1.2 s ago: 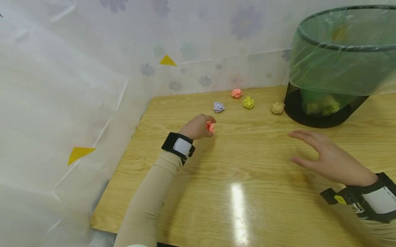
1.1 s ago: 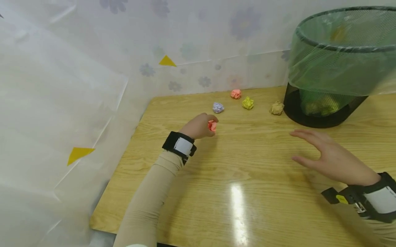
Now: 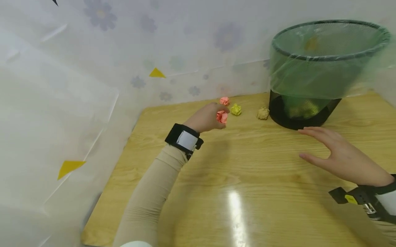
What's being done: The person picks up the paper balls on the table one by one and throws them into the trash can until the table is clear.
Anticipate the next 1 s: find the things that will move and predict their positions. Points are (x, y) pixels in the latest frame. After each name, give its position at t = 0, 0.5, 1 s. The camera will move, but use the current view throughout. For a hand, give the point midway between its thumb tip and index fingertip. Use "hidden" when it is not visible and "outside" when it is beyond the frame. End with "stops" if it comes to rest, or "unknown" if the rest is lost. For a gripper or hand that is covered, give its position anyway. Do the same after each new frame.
coral pink crumpled paper ball: (222, 117) (234, 107) hidden
left hand: (230, 120) (241, 111) unknown
right hand: (302, 143) (313, 145) unknown

